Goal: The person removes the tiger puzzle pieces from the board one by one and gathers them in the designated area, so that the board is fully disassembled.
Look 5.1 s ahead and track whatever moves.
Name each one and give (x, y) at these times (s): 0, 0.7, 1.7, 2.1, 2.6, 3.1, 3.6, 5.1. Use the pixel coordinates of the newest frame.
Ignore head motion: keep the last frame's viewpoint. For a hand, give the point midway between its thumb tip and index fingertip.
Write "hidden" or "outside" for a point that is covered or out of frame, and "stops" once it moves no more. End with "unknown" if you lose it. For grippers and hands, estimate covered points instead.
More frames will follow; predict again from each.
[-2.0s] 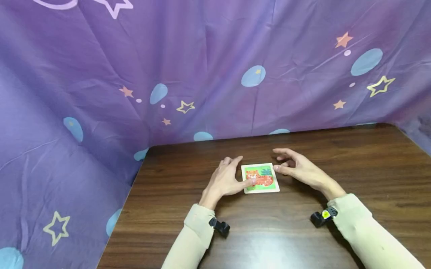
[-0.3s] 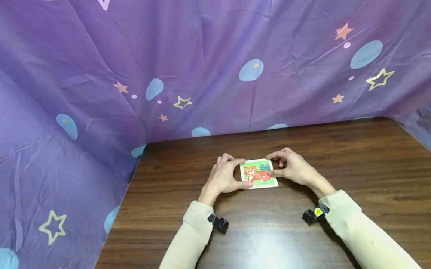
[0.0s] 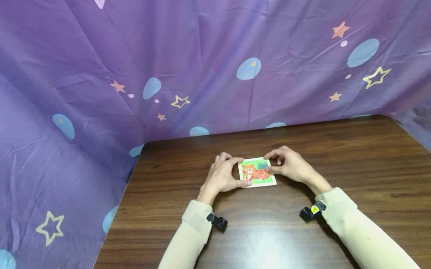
green and blue leaf puzzle piece: (263, 164) (264, 163) (264, 162) (270, 158) (300, 147) (327, 144) (332, 155) (331, 159)
right hand: (269, 164) (269, 163) (271, 161) (278, 157) (307, 147) (334, 144) (340, 154) (339, 155)

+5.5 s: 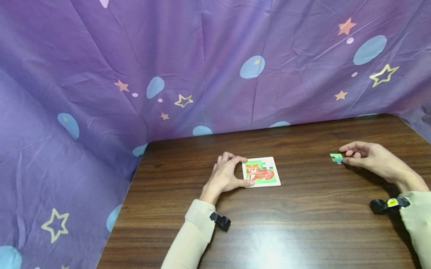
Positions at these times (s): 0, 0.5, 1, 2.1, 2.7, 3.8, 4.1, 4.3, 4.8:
right hand: (344, 155) (343, 140) (304, 138) (277, 170) stops

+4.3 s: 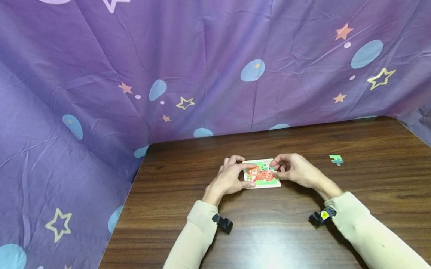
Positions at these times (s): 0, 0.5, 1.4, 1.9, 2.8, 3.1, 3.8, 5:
orange and teal edge puzzle piece: (270, 171) (270, 171) (309, 145) (336, 145) (342, 174) stops
right hand: (277, 171) (276, 171) (319, 144) (346, 145) (350, 170) (349, 171) (348, 171) (342, 142)

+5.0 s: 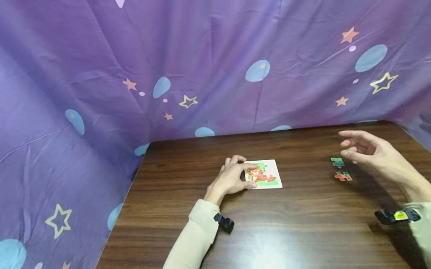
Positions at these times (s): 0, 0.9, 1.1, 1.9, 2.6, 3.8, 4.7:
right hand: (345, 145) (292, 162) (289, 166) (278, 179) (278, 180) (278, 178) (282, 180)

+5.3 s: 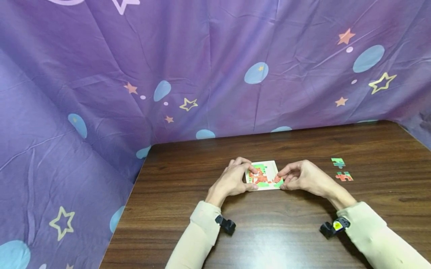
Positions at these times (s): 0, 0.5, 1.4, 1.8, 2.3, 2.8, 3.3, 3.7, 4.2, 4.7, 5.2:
orange and green corner puzzle piece: (278, 182) (279, 181) (332, 146) (351, 156) (352, 186) (352, 191) stops
right hand: (285, 181) (285, 181) (339, 146) (360, 157) (360, 184) (359, 189) (359, 189) (359, 189) (358, 189) (360, 188) (345, 161)

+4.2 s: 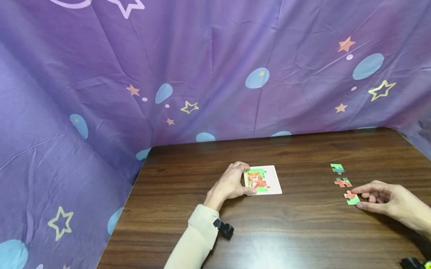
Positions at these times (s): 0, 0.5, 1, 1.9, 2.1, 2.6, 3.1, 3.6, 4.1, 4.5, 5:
right hand: (357, 195) (359, 194) (344, 166) (288, 148) (278, 153) (270, 170) (269, 174) stops

